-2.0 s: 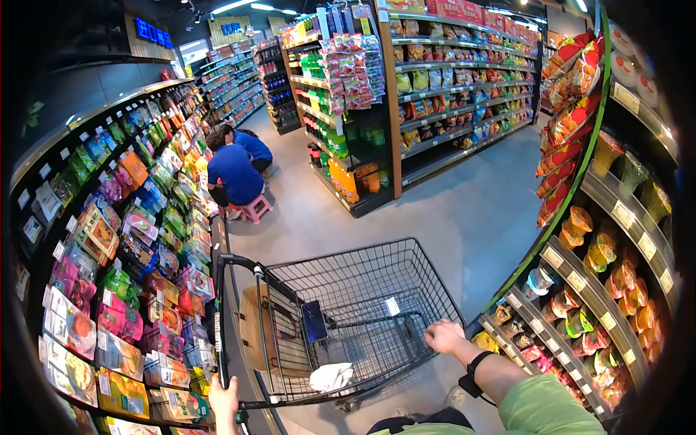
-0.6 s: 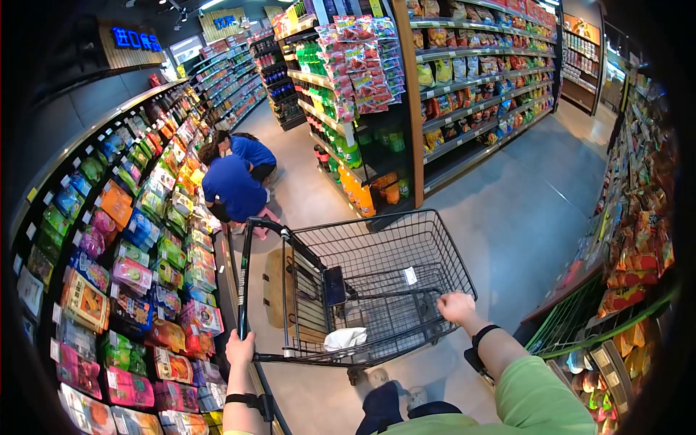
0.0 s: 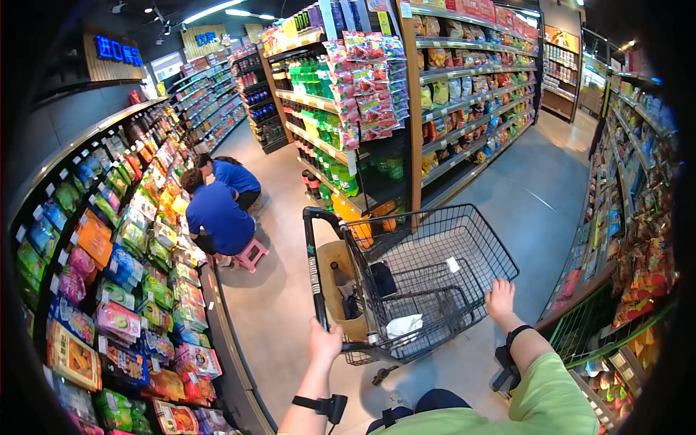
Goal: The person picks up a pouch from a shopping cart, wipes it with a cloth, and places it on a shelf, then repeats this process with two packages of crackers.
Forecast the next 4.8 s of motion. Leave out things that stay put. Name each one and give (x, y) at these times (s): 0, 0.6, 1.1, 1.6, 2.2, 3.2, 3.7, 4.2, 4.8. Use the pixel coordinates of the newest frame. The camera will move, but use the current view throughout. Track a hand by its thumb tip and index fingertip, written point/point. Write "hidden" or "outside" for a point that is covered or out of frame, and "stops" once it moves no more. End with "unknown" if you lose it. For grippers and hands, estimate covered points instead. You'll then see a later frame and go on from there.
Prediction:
black wire shopping cart: (413, 283) (451, 223) (484, 179) (493, 151) (514, 134) (547, 131) (541, 124) (551, 123) (565, 139)
left hand: (339, 327)/(323, 323) (417, 266)/(402, 268) (466, 220)/(449, 224) (470, 171)/(467, 173) (492, 144)/(490, 142) (521, 132)/(520, 131) (518, 122)/(519, 119) (531, 127)/(532, 125) (531, 125)/(535, 122)
right hand: (488, 292)/(494, 282) (425, 273)/(426, 261) (475, 219)/(472, 216) (502, 184)/(496, 181) (521, 163)/(518, 161) (545, 146)/(543, 146) (531, 131)/(532, 132) (544, 141)/(545, 143) (575, 163)/(575, 166)

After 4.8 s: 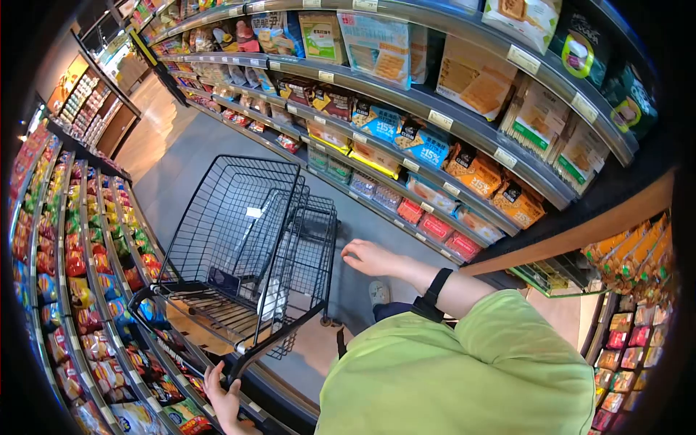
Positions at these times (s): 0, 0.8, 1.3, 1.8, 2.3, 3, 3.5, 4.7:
black wire shopping cart: (241, 250) (226, 188) stops
white cloth: (273, 299) (273, 299) (232, 253) (231, 235) (251, 108) (305, 133) (308, 146) (323, 147)
left hand: (239, 385)/(223, 367) (204, 257)/(200, 250) (229, 249)/(229, 252) (222, 232)/(226, 229) (236, 123)/(246, 111) (296, 145)/(296, 141) (293, 150)/(296, 153) (322, 148)/(320, 141)
right hand: (348, 260)/(347, 256) (331, 191)/(329, 190) (322, 164)/(325, 162) (334, 172)/(338, 171) (282, 120)/(281, 132) (316, 132)/(313, 131) (319, 136)/(321, 133) (329, 151)/(330, 142)

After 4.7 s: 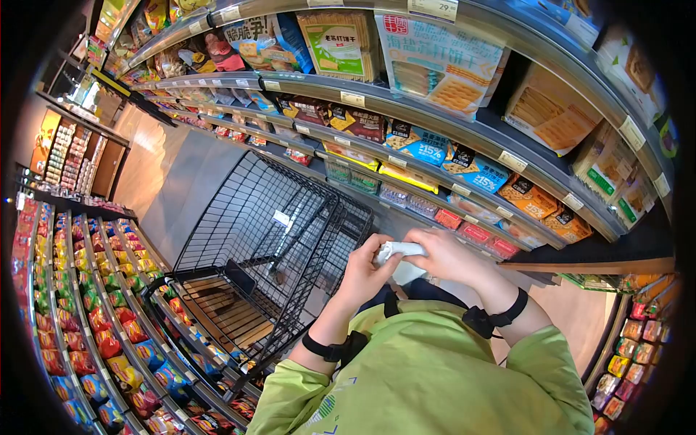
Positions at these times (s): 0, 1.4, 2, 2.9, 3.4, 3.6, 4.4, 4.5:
white cloth: (400, 257) (484, 195) (482, 234) (288, 238) (402, 222) (315, 221) (332, 232) (274, 263)
blue cracker package: (475, 170) (467, 164) (443, 212) (330, 226) (296, 244) (296, 256) (293, 233) (308, 231)
left hand: (400, 259)/(394, 245) (364, 294)/(359, 283) (381, 285)/(362, 259) (286, 249)/(298, 231) (268, 270)/(276, 233) (282, 280)/(281, 242) (258, 253)/(278, 242) (259, 245)/(284, 240)
right hand: (410, 263)/(408, 247) (482, 185)/(487, 151) (482, 226)/(475, 199) (305, 263)/(279, 235) (386, 228)/(397, 217) (308, 261)/(313, 226) (313, 280)/(309, 246) (292, 301)/(257, 279)

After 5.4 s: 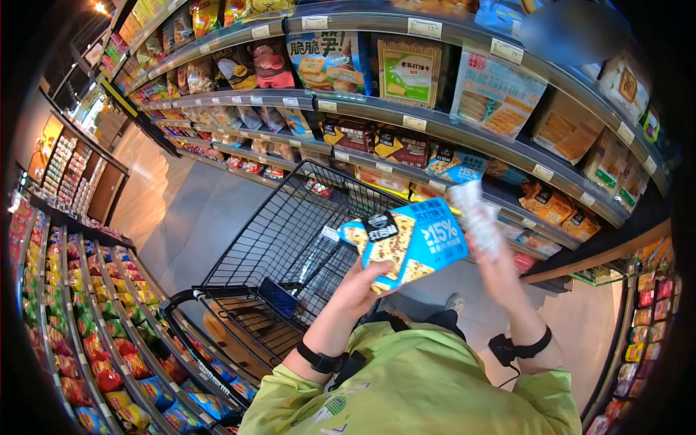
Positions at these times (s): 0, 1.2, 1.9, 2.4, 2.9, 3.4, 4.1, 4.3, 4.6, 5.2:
white cloth: (475, 217) (472, 218) (478, 230) (489, 227) (496, 225) (501, 227) (495, 225) (482, 222) (404, 224) (464, 193)
blue cracker package: (407, 243) (404, 237) (412, 243) (422, 235) (430, 225) (429, 230) (427, 223) (420, 221) (352, 196) (373, 234)
left hand: (389, 264)/(390, 250) (372, 264)/(374, 245) (373, 268)/(380, 245) (381, 257)/(366, 225) (406, 270)/(395, 231) (405, 272)/(376, 223) (413, 277)/(392, 226) (417, 274)/(406, 222) (372, 249)/(372, 228) (348, 255)/(369, 242)
right hand: (477, 250)/(476, 224) (476, 236)/(463, 228) (467, 241)/(447, 236) (473, 240)/(455, 233) (476, 234)/(463, 227) (481, 239)/(463, 233) (475, 230)/(459, 226) (463, 231)/(445, 226) (407, 276)/(407, 228) (464, 223)/(457, 203)

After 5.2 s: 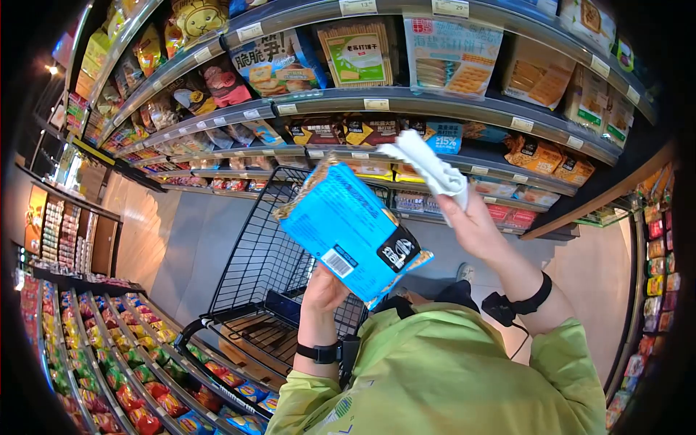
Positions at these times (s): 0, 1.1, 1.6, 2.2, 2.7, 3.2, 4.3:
white cloth: (432, 169) (421, 229) (417, 232) (418, 228) (426, 227) (436, 233) (464, 232)
blue cracker package: (350, 231) (328, 208) (346, 226) (374, 228) (375, 238) (378, 241) (384, 245)
left hand: (329, 258)/(349, 239) (319, 251)/(351, 208) (369, 254)/(353, 233) (359, 262)/(351, 234) (315, 254)/(313, 238) (318, 257)/(329, 245) (341, 255)/(340, 242)
right hand: (437, 201)/(427, 180) (421, 220)/(404, 217) (429, 224)/(397, 210) (393, 256)/(411, 211) (407, 249)/(405, 221) (418, 240)/(406, 222) (465, 216)/(450, 219)

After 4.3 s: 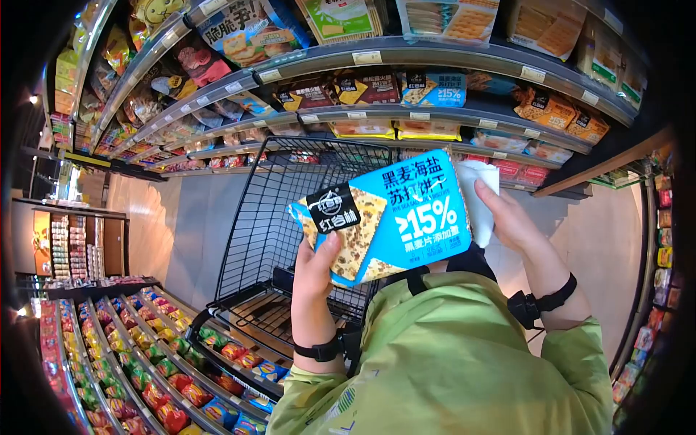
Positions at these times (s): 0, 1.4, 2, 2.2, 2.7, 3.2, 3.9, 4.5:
white cloth: (480, 198) (486, 150) (463, 132) (474, 150) (445, 181) (353, 186) (468, 141) (475, 147)
blue cracker package: (386, 217) (416, 227) (417, 209) (357, 172) (383, 162) (334, 170) (346, 202) (364, 207)
left hand: (335, 235)/(335, 217) (372, 265)/(378, 275) (357, 244)/(344, 230) (319, 222)/(313, 206) (344, 211)/(351, 199) (264, 238)/(322, 188) (296, 273)/(313, 200) (299, 268)/(331, 200)
right hand: (480, 179)/(462, 182) (479, 192)/(481, 166) (473, 188)/(474, 166) (480, 164)/(477, 151) (432, 161)/(415, 146) (389, 233)/(351, 205) (490, 165)/(471, 126) (494, 171)/(476, 127)

